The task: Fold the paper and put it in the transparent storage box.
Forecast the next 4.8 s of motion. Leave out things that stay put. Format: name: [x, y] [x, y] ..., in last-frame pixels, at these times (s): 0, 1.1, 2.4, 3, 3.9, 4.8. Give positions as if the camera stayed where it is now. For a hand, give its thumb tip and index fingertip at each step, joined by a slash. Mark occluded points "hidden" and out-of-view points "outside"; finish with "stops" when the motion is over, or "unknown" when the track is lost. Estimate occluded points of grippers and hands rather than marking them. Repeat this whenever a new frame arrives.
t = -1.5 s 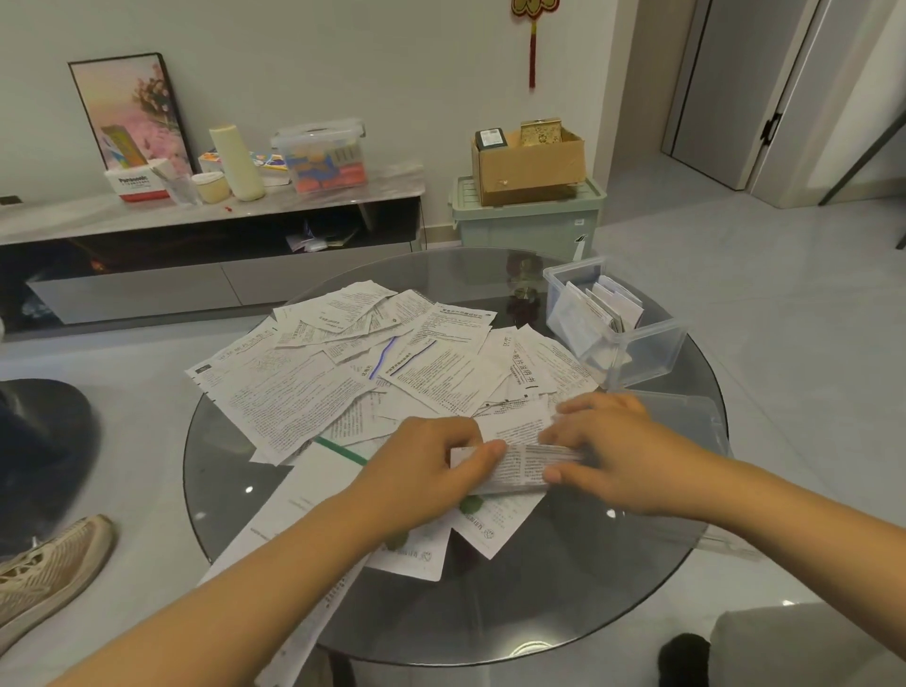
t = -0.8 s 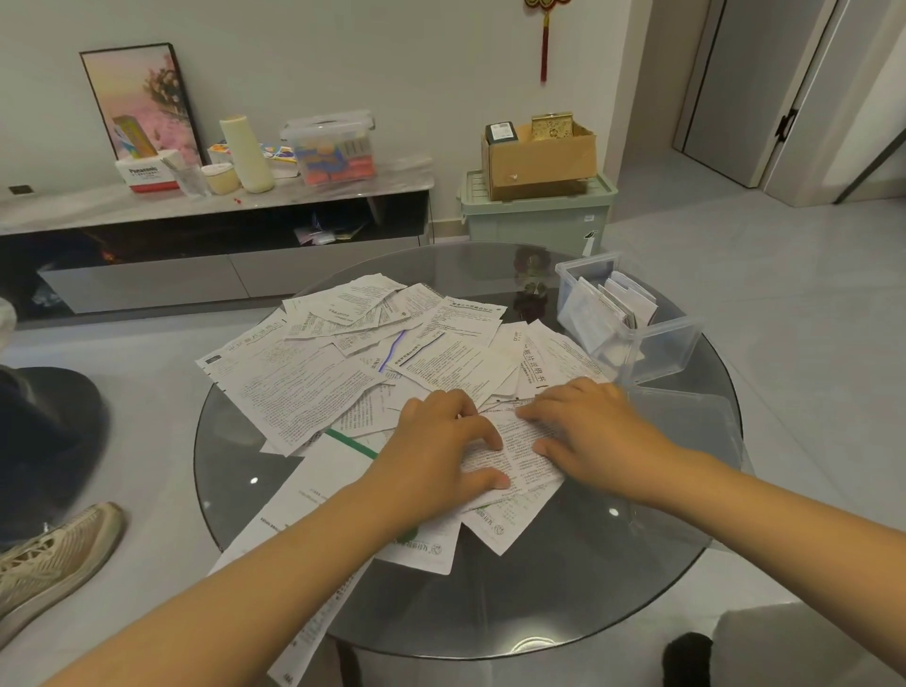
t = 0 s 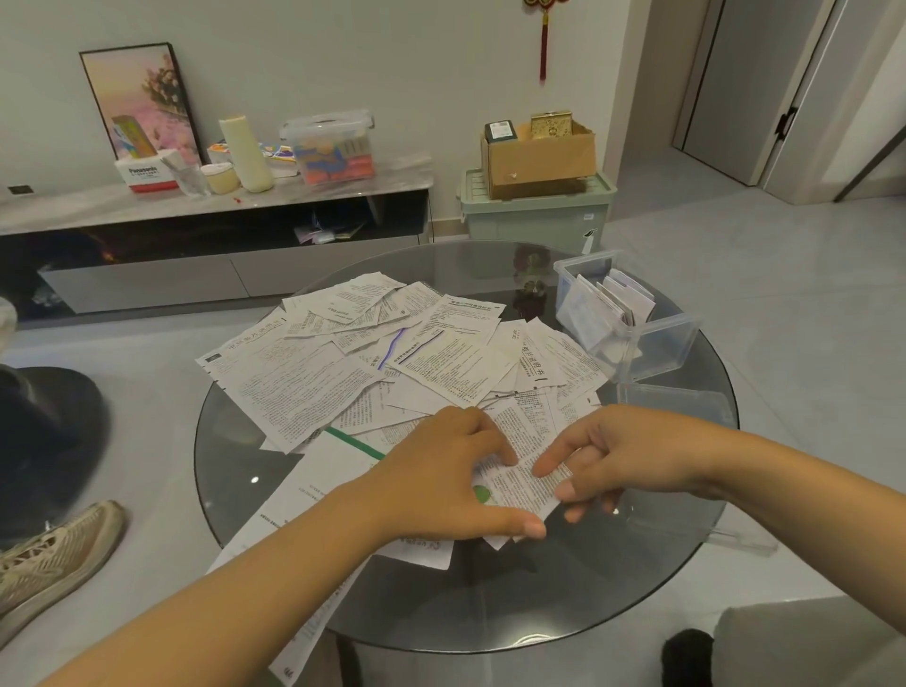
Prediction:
white leaflet with dense black print: [524, 467] [513, 435] [520, 428] [518, 420] [662, 257] [633, 287]
left hand: [543, 528]/[524, 458] [507, 460]/[505, 417] [504, 422]/[513, 392] [512, 416]/[515, 413] [593, 265]/[609, 265] [609, 285]/[612, 302]
right hand: [554, 493]/[532, 477] [512, 444]/[500, 405] [526, 430]/[519, 409] [529, 410]/[535, 420] [686, 252]/[675, 256] [653, 294]/[654, 284]

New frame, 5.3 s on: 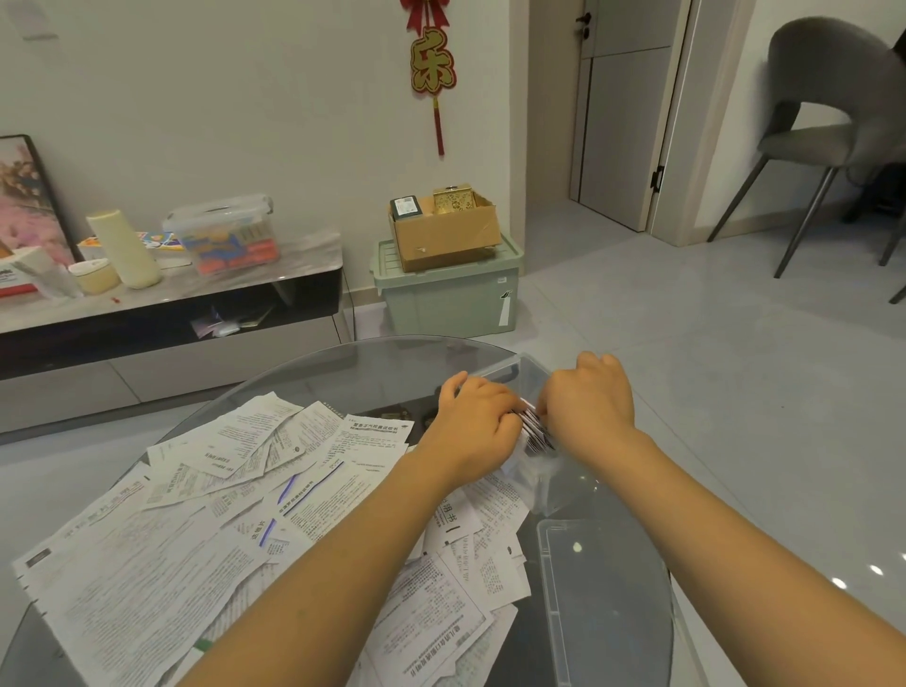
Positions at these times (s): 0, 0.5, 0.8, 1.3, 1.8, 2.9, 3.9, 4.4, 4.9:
left hand: [507, 407]/[530, 408] [516, 404]/[530, 391] [466, 413]/[486, 402] [350, 600]/[349, 553] outside/[285, 637] outside outside outside outside
right hand: [553, 393]/[541, 395] [570, 373]/[554, 369] [515, 402]/[507, 385] [392, 570]/[388, 536] [358, 642]/[355, 605] outside outside outside outside/[373, 596]

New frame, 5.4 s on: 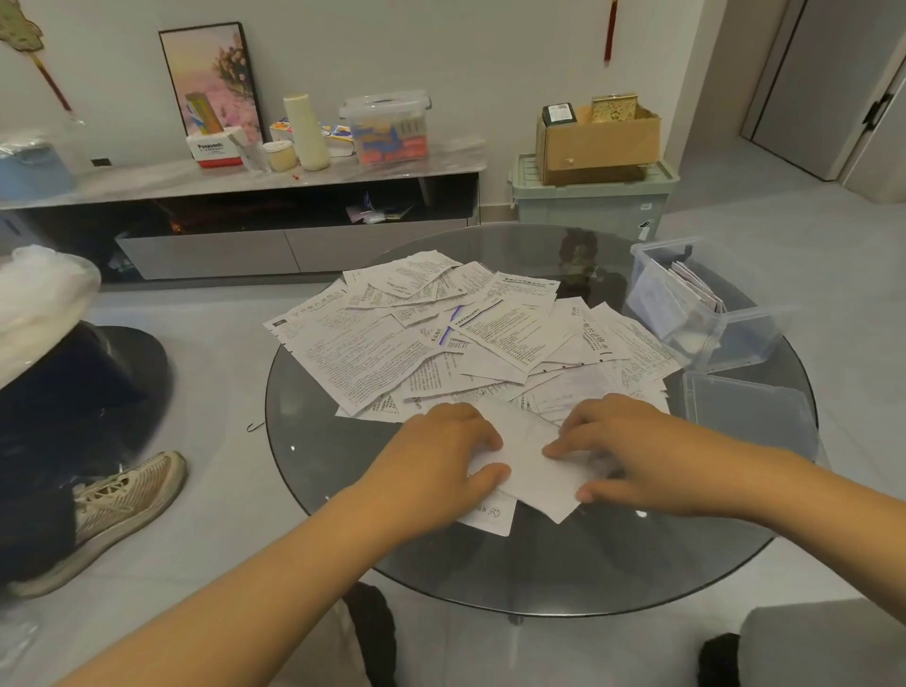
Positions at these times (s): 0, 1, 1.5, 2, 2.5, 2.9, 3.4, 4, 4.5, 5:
long white leaflet with green stripe: [527, 456] [528, 455] [511, 460] [515, 476] [519, 446] [524, 442] [511, 436] [557, 373] [655, 281] [724, 266]
left hand: [513, 462]/[507, 437] [512, 452]/[509, 459] [501, 467]/[509, 425] [512, 510]/[515, 468] [515, 450]/[498, 445] [503, 461]/[500, 424] [513, 456]/[521, 403] [541, 360]/[550, 369] [631, 289]/[626, 251] [657, 318]/[668, 285]
right hand: [562, 487]/[524, 441] [532, 414]/[545, 438] [526, 454]/[508, 418] [515, 512]/[508, 459] [523, 451]/[530, 438] [524, 454]/[505, 400] [519, 455]/[508, 409] [569, 361]/[558, 359] [680, 268]/[668, 270] [761, 259]/[745, 258]

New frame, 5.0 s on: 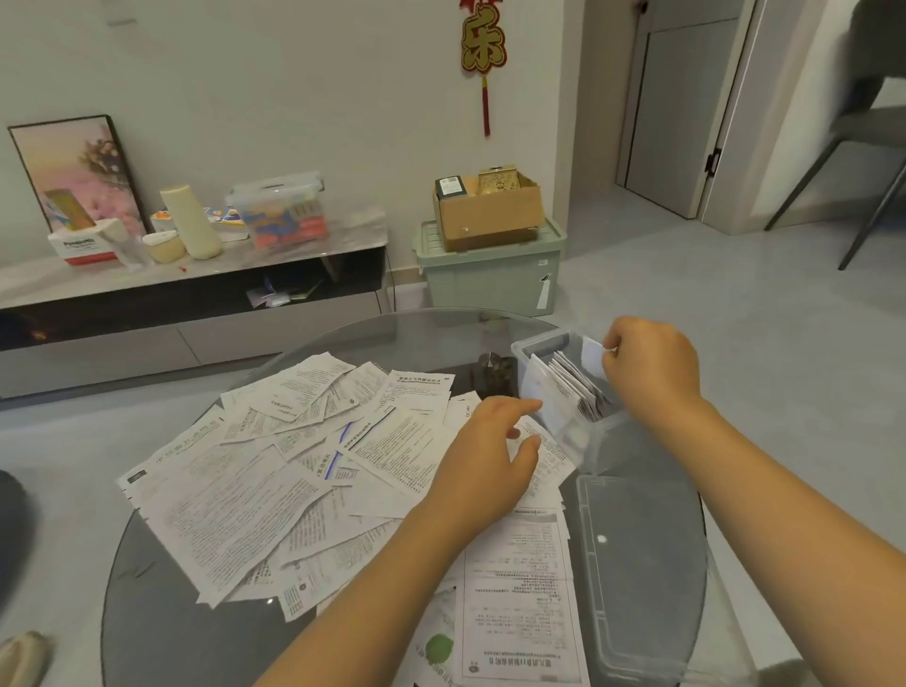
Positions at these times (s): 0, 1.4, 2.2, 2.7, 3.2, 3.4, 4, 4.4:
white leaflet with bordered text and bold title: [520, 595] [529, 593] [510, 596] [509, 599] [493, 562] [490, 548] [495, 591] [487, 606]
left hand: [539, 430]/[544, 391] [542, 572]/[549, 520] [503, 668]/[519, 574] [510, 643]/[498, 607] [481, 557]/[481, 563] [468, 547]/[467, 525] [479, 578]/[471, 556] [504, 686]/[496, 572]
right hand: [625, 350]/[613, 348] [579, 448]/[566, 434] outside/[500, 612] [524, 661]/[496, 594] [504, 567]/[492, 539] [512, 537]/[498, 506] [505, 589]/[481, 547] [497, 647]/[469, 593]

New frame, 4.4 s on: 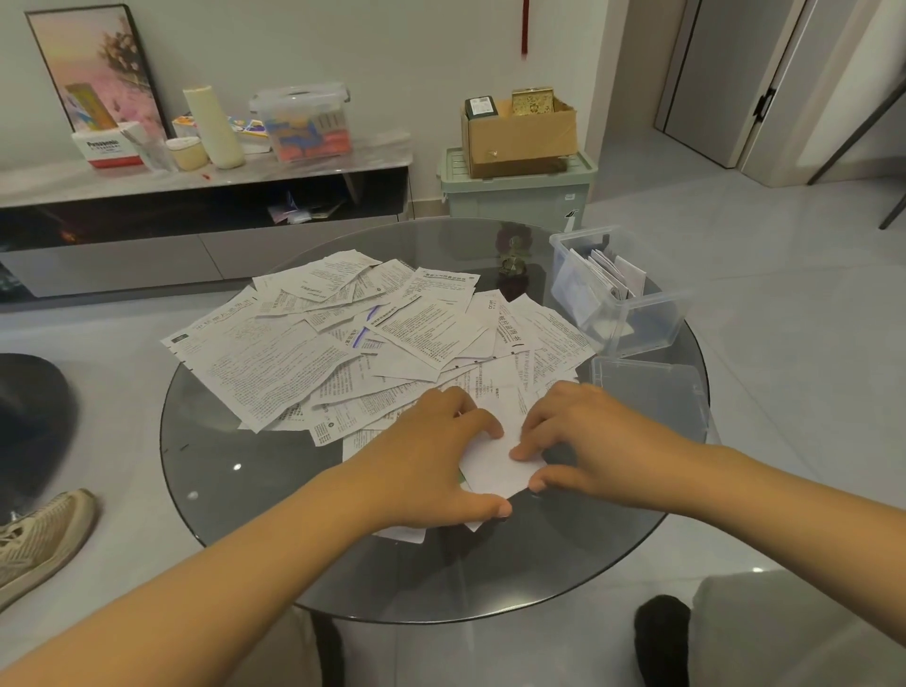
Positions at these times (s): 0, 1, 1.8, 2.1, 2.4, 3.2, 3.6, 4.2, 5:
white leaflet with bordered text and bold title: [500, 456] [476, 416] [483, 450] [480, 440] [486, 417] [493, 365] [526, 285] [601, 263] [598, 254]
left hand: [514, 501]/[512, 421] [475, 427]/[467, 407] [487, 471]/[484, 434] [491, 445]/[483, 433] [482, 415]/[478, 402] [491, 365]/[493, 362] [520, 300]/[522, 299] [538, 288]/[550, 278] [530, 307]/[545, 294]
right hand: [510, 472]/[486, 436] [484, 415]/[476, 384] [481, 460]/[472, 425] [489, 438]/[484, 434] [493, 418]/[474, 386] [501, 368]/[508, 363] [524, 296]/[533, 303] [616, 257]/[616, 264] [622, 246]/[616, 256]

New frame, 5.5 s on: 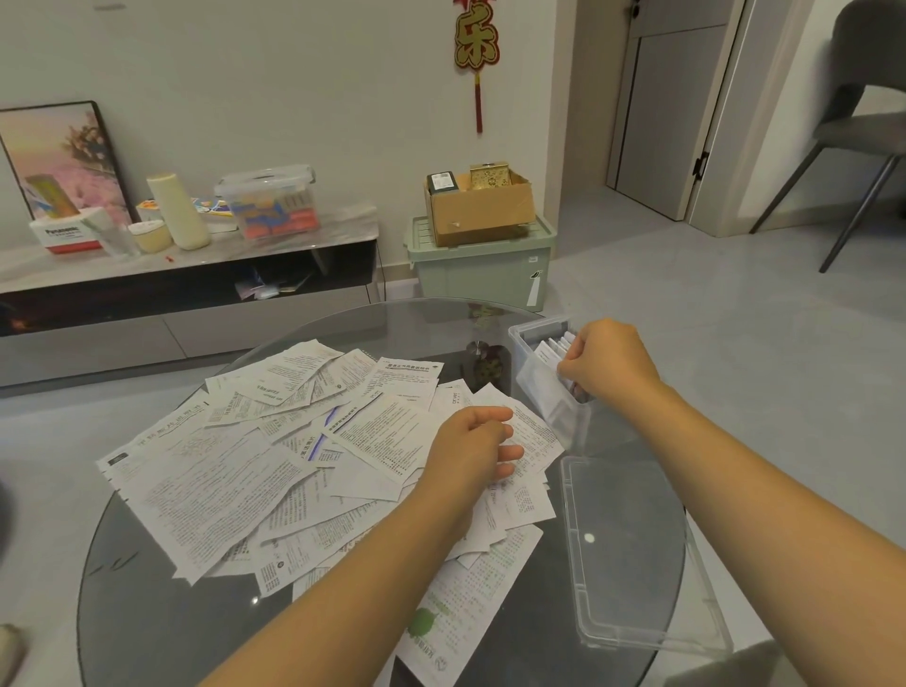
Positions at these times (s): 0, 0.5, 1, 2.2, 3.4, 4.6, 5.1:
small off-white printed leaflet: [386, 433] [386, 433] [386, 433] [442, 497] [444, 484] [458, 479] [471, 462]
left hand: [494, 420]/[509, 406] [492, 422]/[507, 407] [466, 461]/[476, 446] [434, 510]/[419, 490] [431, 485]/[425, 493] [440, 471]/[449, 441] [454, 444]/[446, 409]
right hand: [575, 369]/[571, 365] [570, 365]/[546, 371] [516, 392]/[505, 381] [461, 497]/[467, 489] [456, 469]/[444, 468] [462, 440]/[455, 461] [481, 446]/[481, 451]

